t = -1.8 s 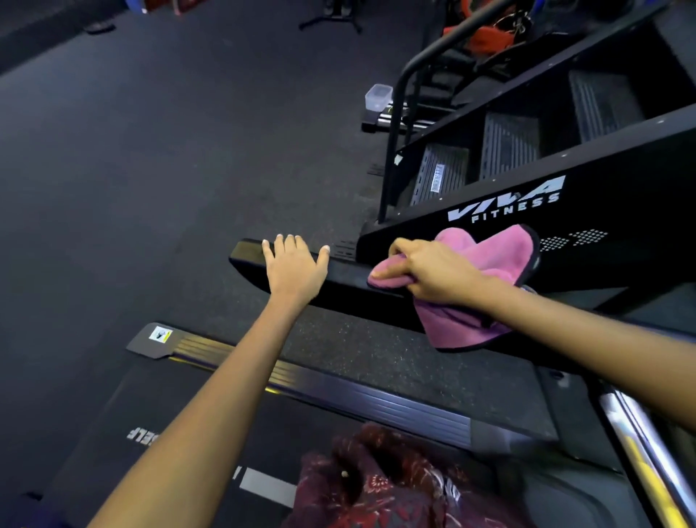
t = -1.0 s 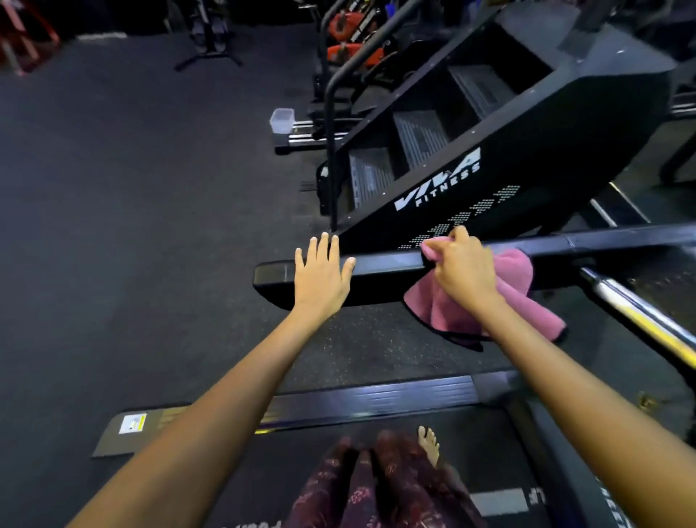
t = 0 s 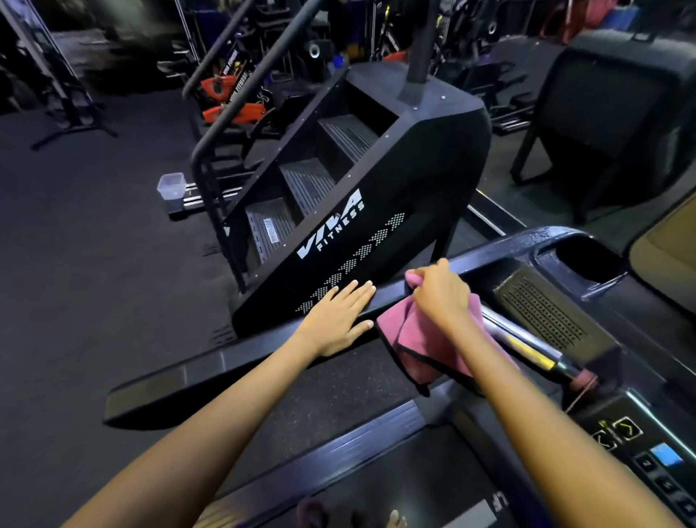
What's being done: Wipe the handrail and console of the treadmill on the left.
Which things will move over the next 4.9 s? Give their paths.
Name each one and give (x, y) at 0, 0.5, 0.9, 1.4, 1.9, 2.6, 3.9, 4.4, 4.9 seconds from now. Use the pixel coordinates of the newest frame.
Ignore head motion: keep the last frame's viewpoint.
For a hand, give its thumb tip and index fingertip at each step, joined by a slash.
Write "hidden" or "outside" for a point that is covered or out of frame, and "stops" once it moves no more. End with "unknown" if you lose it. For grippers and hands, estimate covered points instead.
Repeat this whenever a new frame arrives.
pink cleaning cloth with black trim: (427, 334) (437, 326) (447, 317) (453, 319) (450, 322) (466, 320) (473, 318) (485, 352) (471, 356)
left hand: (373, 320)/(372, 283) (396, 311)/(400, 274) (404, 316)/(404, 271) (400, 303)/(402, 273) (422, 273)/(426, 253) (435, 276)/(441, 261) (447, 266)/(438, 236) (431, 269)/(436, 245) (432, 273)/(439, 256)
right hand: (423, 283)/(410, 285) (444, 275)/(434, 282) (445, 263)/(448, 260) (440, 259)/(442, 265) (444, 264)/(441, 269) (456, 259)/(457, 262) (448, 259)/(445, 256) (458, 298)/(461, 292) (446, 304)/(452, 297)

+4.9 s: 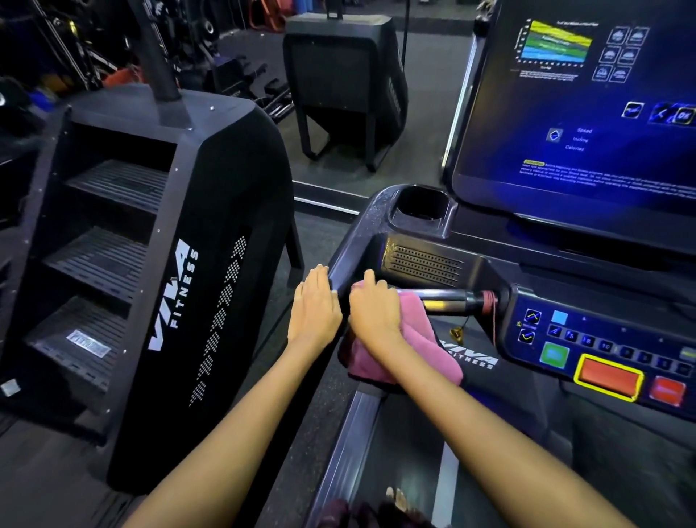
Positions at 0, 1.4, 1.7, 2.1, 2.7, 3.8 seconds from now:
pink cleaning cloth with black trim: (407, 340) (412, 348) (464, 359) (406, 351) (413, 358) (417, 395)
left hand: (330, 290)/(323, 270) (364, 305)/(364, 272) (366, 308)/(366, 275) (365, 315)/(370, 277) (366, 322)/(372, 279) (375, 319)/(376, 280)
right hand: (359, 309)/(359, 300) (376, 330)/(381, 312) (443, 313)/(441, 299) (385, 330)/(384, 310) (411, 325)/(414, 299) (448, 343)/(456, 327)

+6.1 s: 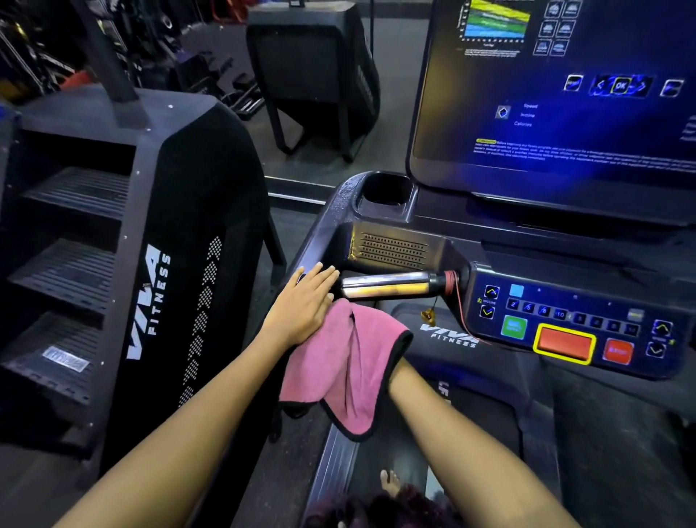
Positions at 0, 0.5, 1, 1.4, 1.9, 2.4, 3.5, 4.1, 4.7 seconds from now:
pink cleaning cloth with black trim: (346, 365) (382, 354) (425, 342) (391, 330) (372, 315) (359, 284) (378, 255) (368, 246) (381, 252)
left hand: (332, 294)/(334, 267) (332, 294)/(334, 270) (331, 292)/(334, 270) (322, 289)/(322, 267) (316, 288)/(302, 259) (304, 282)/(287, 259) (329, 248)/(306, 230) (325, 243)/(299, 226) (335, 256)/(306, 230)

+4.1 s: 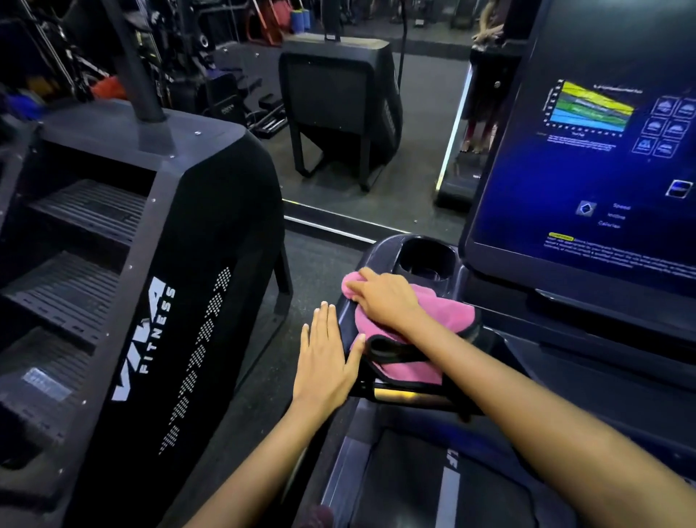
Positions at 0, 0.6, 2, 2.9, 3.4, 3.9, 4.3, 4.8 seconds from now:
pink cleaning cloth with black trim: (405, 330) (420, 342) (418, 301) (428, 337) (394, 340) (407, 339) (425, 335) (469, 353)
left hand: (362, 336)/(329, 302) (367, 341)/(335, 305) (371, 309)/(333, 277) (364, 315)/(339, 277) (346, 300)/(336, 280) (336, 283)/(335, 277) (364, 299)/(353, 284) (373, 308)/(355, 287)
right hand: (354, 291)/(351, 288) (372, 305)/(363, 295) (364, 278)/(362, 267) (393, 320)/(384, 294) (359, 323)/(343, 298) (371, 339)/(350, 309) (391, 313)/(390, 286) (448, 325)/(445, 319)

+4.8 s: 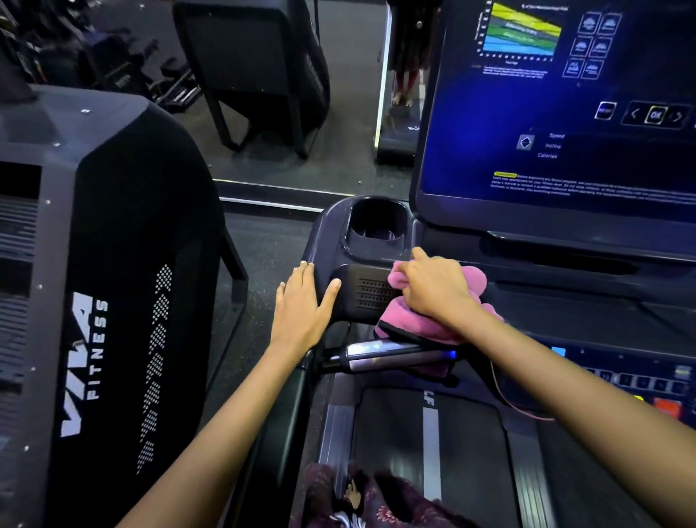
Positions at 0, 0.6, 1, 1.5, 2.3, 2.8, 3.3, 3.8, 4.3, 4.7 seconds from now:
pink cleaning cloth with black trim: (435, 306) (394, 289) (393, 284) (376, 237) (379, 261) (369, 231) (373, 236) (374, 236) (371, 262) (389, 298)
left hand: (333, 280)/(310, 261) (322, 259)/(313, 244) (321, 256)/(300, 230) (320, 256)/(305, 234) (319, 243)/(305, 235) (325, 242)/(302, 231) (328, 244)/(300, 232) (328, 243)/(302, 233) (324, 241)/(301, 234) (311, 238)/(302, 233)
right hand: (411, 282)/(407, 277) (367, 257)/(365, 242) (364, 277)/(362, 268) (343, 207)/(345, 207) (328, 247)/(343, 224) (333, 205)/(342, 206) (339, 208)/(336, 209) (382, 198)/(391, 195) (379, 214)/(390, 215) (388, 259)/(393, 249)

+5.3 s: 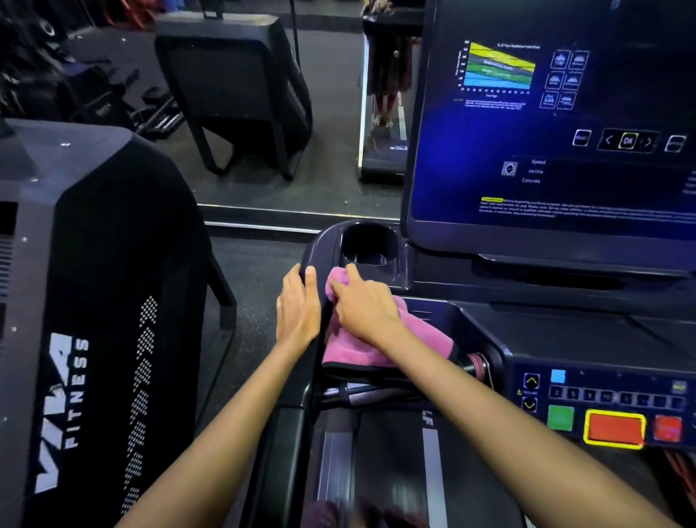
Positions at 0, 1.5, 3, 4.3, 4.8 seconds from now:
pink cleaning cloth with black trim: (381, 332) (415, 313) (391, 317) (370, 279) (366, 279)
left hand: (307, 268)/(302, 267) (319, 268)/(306, 265) (325, 272)/(315, 273) (321, 255)/(313, 240) (323, 255)/(314, 239)
right hand: (344, 296)/(338, 287) (374, 268)/(372, 264) (361, 275)/(349, 278) (360, 238)/(364, 234) (355, 252)/(358, 260)

